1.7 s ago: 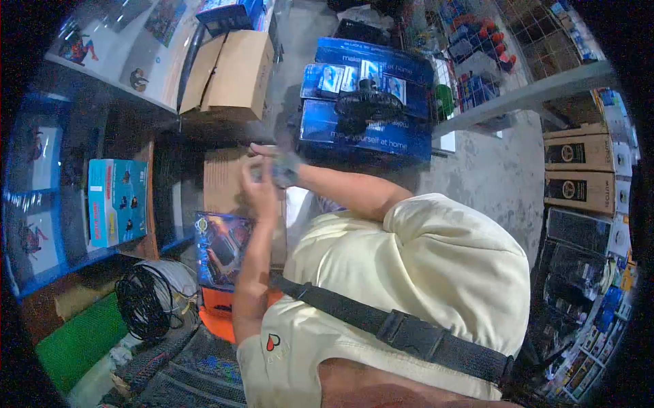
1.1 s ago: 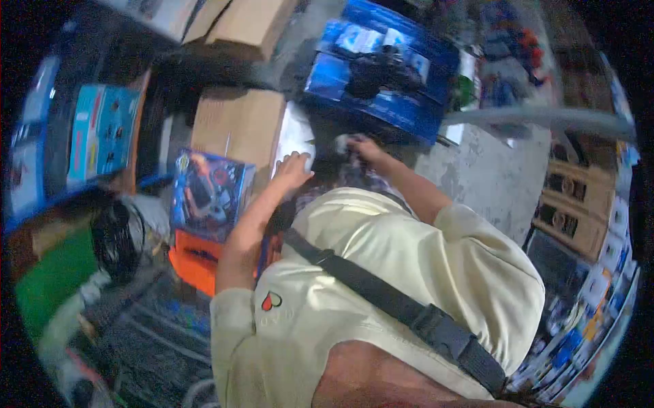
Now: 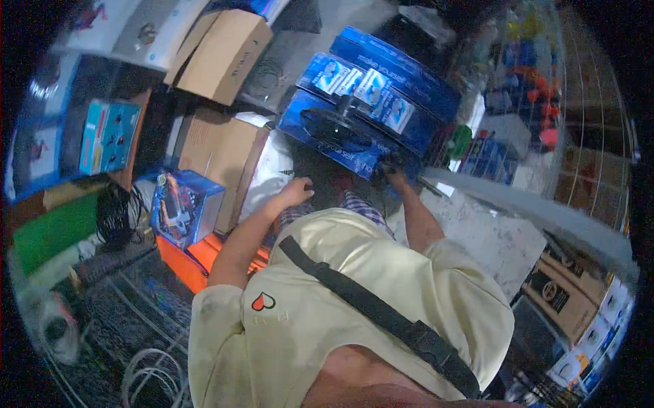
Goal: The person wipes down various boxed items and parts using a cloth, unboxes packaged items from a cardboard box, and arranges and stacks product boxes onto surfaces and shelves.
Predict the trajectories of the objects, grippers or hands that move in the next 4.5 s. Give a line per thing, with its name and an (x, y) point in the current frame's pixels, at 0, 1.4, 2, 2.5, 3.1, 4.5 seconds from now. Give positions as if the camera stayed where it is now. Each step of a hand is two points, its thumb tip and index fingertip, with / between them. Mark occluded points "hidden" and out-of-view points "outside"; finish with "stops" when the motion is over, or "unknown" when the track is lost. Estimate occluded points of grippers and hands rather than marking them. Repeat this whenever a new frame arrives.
grey wiping cloth: (387, 168) hidden hidden hidden hidden (282, 135)
square blue box with red trim: outside outside outside outside outside (213, 155)
left hand: (313, 193)/(310, 185) (228, 210)/(227, 203) (224, 164)/(225, 161) (214, 124)/(218, 124) (210, 117)/(216, 117) (219, 190)/(222, 186)
right hand: (380, 171)/(387, 162) (240, 108)/(242, 108) outside outside outside (212, 146)/(224, 147)

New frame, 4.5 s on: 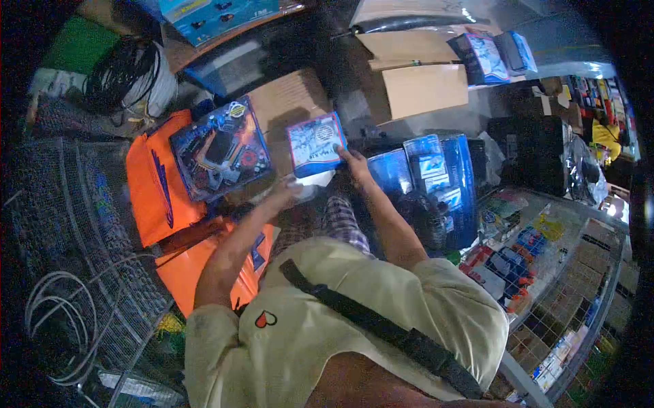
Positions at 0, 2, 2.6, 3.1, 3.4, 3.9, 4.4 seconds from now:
square blue box with red trim: (317, 145) (445, 249) stops
left hand: (302, 187)/(299, 180) (318, 174)/(312, 169) (316, 181)/(314, 178) (321, 182)/(316, 178) (322, 178)/(317, 174) (315, 175)/(312, 169) (297, 177)/(293, 174)
right hand: (338, 146)/(337, 151) (435, 264)/(443, 264) (445, 228)/(454, 241) (441, 187)/(457, 195) (438, 161)/(454, 172) (479, 131)/(497, 139) (514, 58)/(540, 58)

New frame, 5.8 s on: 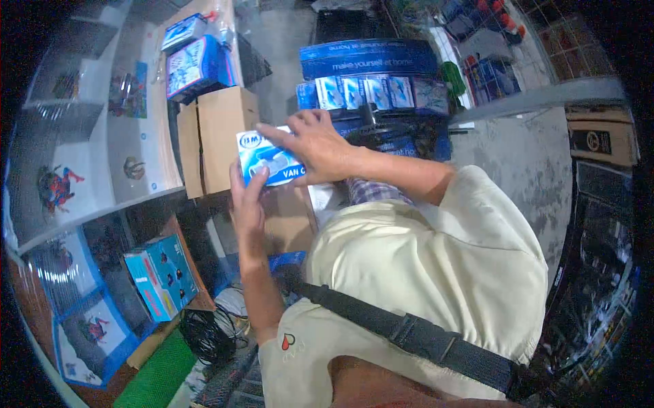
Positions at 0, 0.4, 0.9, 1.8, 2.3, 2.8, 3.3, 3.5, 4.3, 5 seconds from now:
small blue-white valve box: (272, 157) (352, 55) (359, 89) (353, 92) stops
small blue-white valve box: (184, 33) (184, 33) (184, 33) (184, 33) (184, 33) (184, 33) (184, 33) (184, 33) (176, 30) (376, 50)
left hand: (262, 169)/(253, 153) (245, 138)/(219, 133) (231, 147)/(211, 147) (231, 152)/(214, 149) (230, 151)/(213, 150) (220, 147)/(216, 144) (185, 106)/(169, 100) (225, 109)/(198, 107) (220, 111)/(196, 112) (227, 111)/(206, 106)
right hand: (297, 176)/(263, 127) (346, 69)/(371, 56) (343, 96)/(372, 83) (388, 96)/(388, 85) (431, 98)/(430, 89) (417, 81)/(413, 72) (298, 57)/(292, 50) (250, 58)/(247, 46) (182, 39)/(177, 14) (376, 51)/(391, 47)

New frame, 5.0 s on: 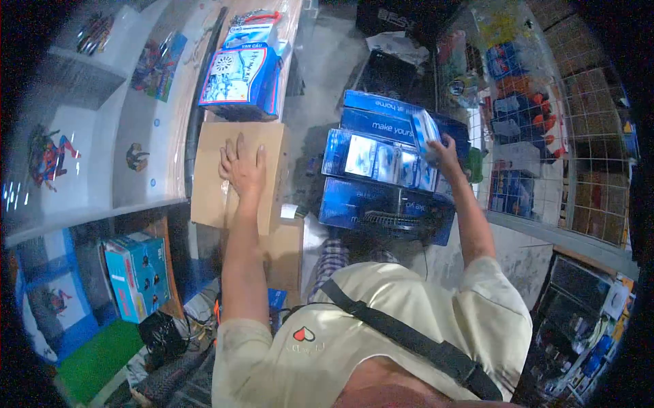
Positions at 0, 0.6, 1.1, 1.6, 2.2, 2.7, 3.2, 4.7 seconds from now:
small blue-white valve box: (426, 135) (426, 162) (408, 171) hidden hidden hidden hidden hidden
small blue-white valve box: (248, 38) (248, 38) (248, 38) (248, 38) (248, 38) (247, 35) (374, 58) hidden
right hand: (429, 141)/(441, 136) (421, 170)/(441, 162) (406, 186)/(420, 163) (326, 83)/(335, 62) (261, 29)/(261, 19) (262, 47)/(257, 17) (376, 77)/(396, 61) (296, 101)/(308, 66)

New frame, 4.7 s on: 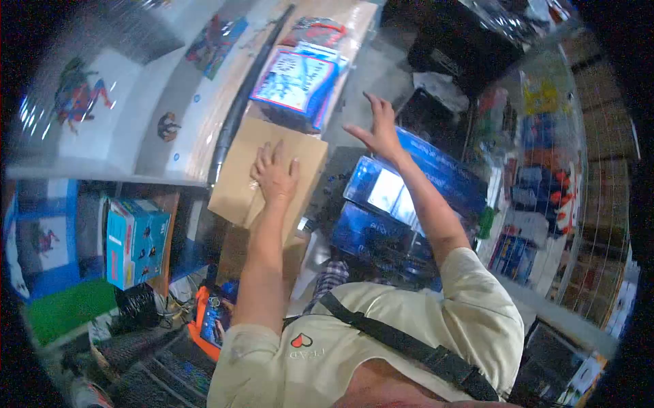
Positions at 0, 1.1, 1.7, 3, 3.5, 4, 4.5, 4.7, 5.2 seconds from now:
square blue box with red trim: (296, 82) (340, 143) (481, 233) hidden hidden hidden (477, 262) stops
small blue-white valve box: (318, 52) (318, 52) (318, 52) (318, 52) (319, 54) (338, 53) (487, 203) (491, 249) (477, 253)
left hand: (296, 161)/(281, 142) (299, 172)/(273, 149) (307, 179)/(291, 164) (310, 133)/(282, 119) (311, 131)/(285, 109) (312, 131)/(288, 108) (375, 155)/(354, 130) (381, 159)/(363, 134) (375, 156)/(359, 133)
right hand: (351, 127)/(372, 96) (376, 146)/(376, 139) (491, 252)/(490, 250) (385, 122)/(386, 119) (324, 67)/(323, 45) (340, 69)/(358, 45) (490, 213)/(491, 212) (492, 258)/(496, 259) (473, 261)/(485, 262)

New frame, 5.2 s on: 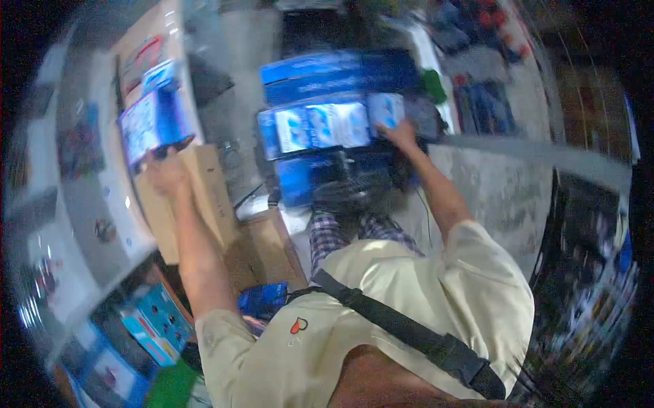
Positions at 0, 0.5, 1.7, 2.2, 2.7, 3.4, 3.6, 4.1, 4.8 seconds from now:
square blue box with red trim: (149, 124) (149, 124) (241, 79) (356, 101) stops
square blue box with red trim: hidden hidden (121, 160) (121, 160) (121, 160) (121, 160) (121, 160) (128, 157) (149, 125)
small blue-white valve box: (386, 112) (296, 117) stops
left hand: (173, 149)/(148, 151) (175, 150)/(149, 161) (126, 180)/(119, 183) (140, 207)/(138, 202) (161, 230)/(156, 229) (159, 240)/(147, 243) (161, 240)/(150, 241) (163, 241)/(152, 241) (167, 237)/(157, 237)
right hand: (376, 126)/(400, 115) (200, 114)/(214, 111) (256, 88)/(257, 88) (356, 113)/(358, 115) (361, 126)/(365, 124) (183, 128)/(188, 118) (129, 163)/(118, 145) (128, 152)/(131, 130) (163, 116)/(167, 118)

